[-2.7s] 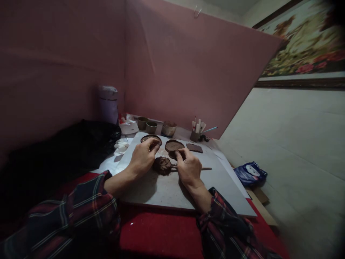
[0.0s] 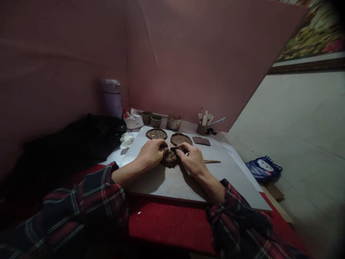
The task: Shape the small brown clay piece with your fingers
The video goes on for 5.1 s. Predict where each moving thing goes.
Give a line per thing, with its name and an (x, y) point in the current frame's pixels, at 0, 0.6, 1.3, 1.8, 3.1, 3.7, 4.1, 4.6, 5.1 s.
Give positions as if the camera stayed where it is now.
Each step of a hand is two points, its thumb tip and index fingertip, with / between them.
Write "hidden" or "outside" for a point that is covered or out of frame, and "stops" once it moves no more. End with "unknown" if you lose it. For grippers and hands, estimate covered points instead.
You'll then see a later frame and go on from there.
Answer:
left hand: (164, 149)/(168, 149) (163, 148)/(167, 148) (172, 151)/(173, 148) (175, 149)/(174, 148) (175, 146)/(173, 146) (178, 144)/(175, 143) (177, 140)/(173, 144) (174, 138)/(173, 140) (166, 138)/(167, 143)
right hand: (177, 150)/(173, 150) (176, 149)/(175, 150) (179, 143)/(177, 143) (179, 143)/(179, 143) (174, 148)/(172, 145) (176, 146)/(175, 143) stops

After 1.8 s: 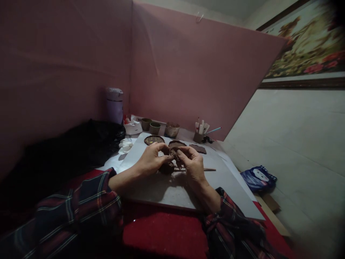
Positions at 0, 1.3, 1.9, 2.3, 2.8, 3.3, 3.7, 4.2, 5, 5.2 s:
left hand: (173, 156)/(171, 155) (173, 153)/(171, 152) (176, 152)/(173, 150) (175, 147)/(171, 151) (173, 145)/(171, 147) (164, 145)/(165, 149) (164, 146)/(169, 146) (170, 144)/(169, 145) (173, 150)/(174, 151) (175, 155)/(176, 151)
right hand: (177, 150)/(177, 150) (172, 154)/(170, 152) (174, 153)/(173, 150) (174, 153)/(172, 149) (176, 152)/(174, 149) (176, 152)/(175, 149) (176, 152)/(175, 149) (171, 156)/(174, 144) stops

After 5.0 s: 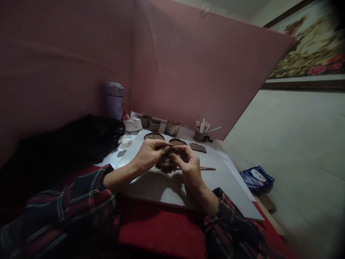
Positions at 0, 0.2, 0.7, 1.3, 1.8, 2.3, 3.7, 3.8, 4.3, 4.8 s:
right hand: (170, 153)/(173, 150) (172, 152)/(175, 151) (173, 149)/(172, 148) (175, 146)/(173, 148) (172, 150)/(171, 151) (170, 150)/(171, 149) (173, 156)/(169, 148) (173, 156)/(169, 146) (175, 152)/(172, 148) (174, 159)/(168, 146)

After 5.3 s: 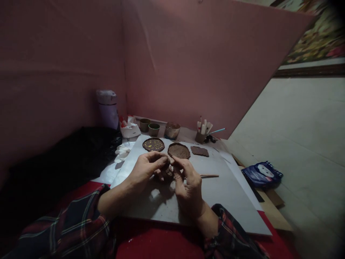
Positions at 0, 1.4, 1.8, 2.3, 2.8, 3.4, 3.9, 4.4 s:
left hand: (170, 157)/(169, 160) (175, 170)/(176, 160) (174, 167)/(172, 166) (171, 155)/(170, 153) (174, 163)/(173, 164) (170, 158)/(171, 163) (179, 168)/(175, 165) (174, 171)/(174, 169)
right hand: (175, 169)/(171, 158) (181, 160)/(175, 164) (172, 164)/(170, 169) (177, 161)/(176, 163) (172, 162)/(173, 166) (174, 162)/(174, 165) (174, 163)/(172, 166) (177, 168)/(171, 158)

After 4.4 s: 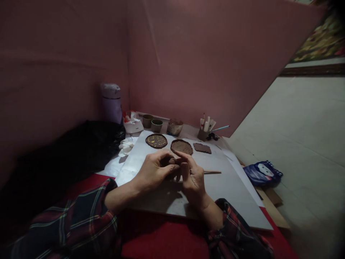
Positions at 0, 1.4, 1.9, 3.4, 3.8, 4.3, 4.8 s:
small brown clay piece: (175, 163) (174, 160) (175, 158) (174, 158) (173, 160) (172, 155) (172, 158)
left hand: (178, 165)/(178, 163) (181, 160)/(175, 159) (183, 161)/(177, 158) (178, 162)/(179, 156) (184, 162)/(177, 155) (180, 158)/(178, 155) (181, 157)/(177, 159)
right hand: (182, 162)/(175, 153) (175, 161)/(173, 157) (182, 158)/(179, 154) (181, 163)/(176, 156) (177, 166)/(173, 159) (177, 164)/(177, 155) (173, 165)/(174, 157)

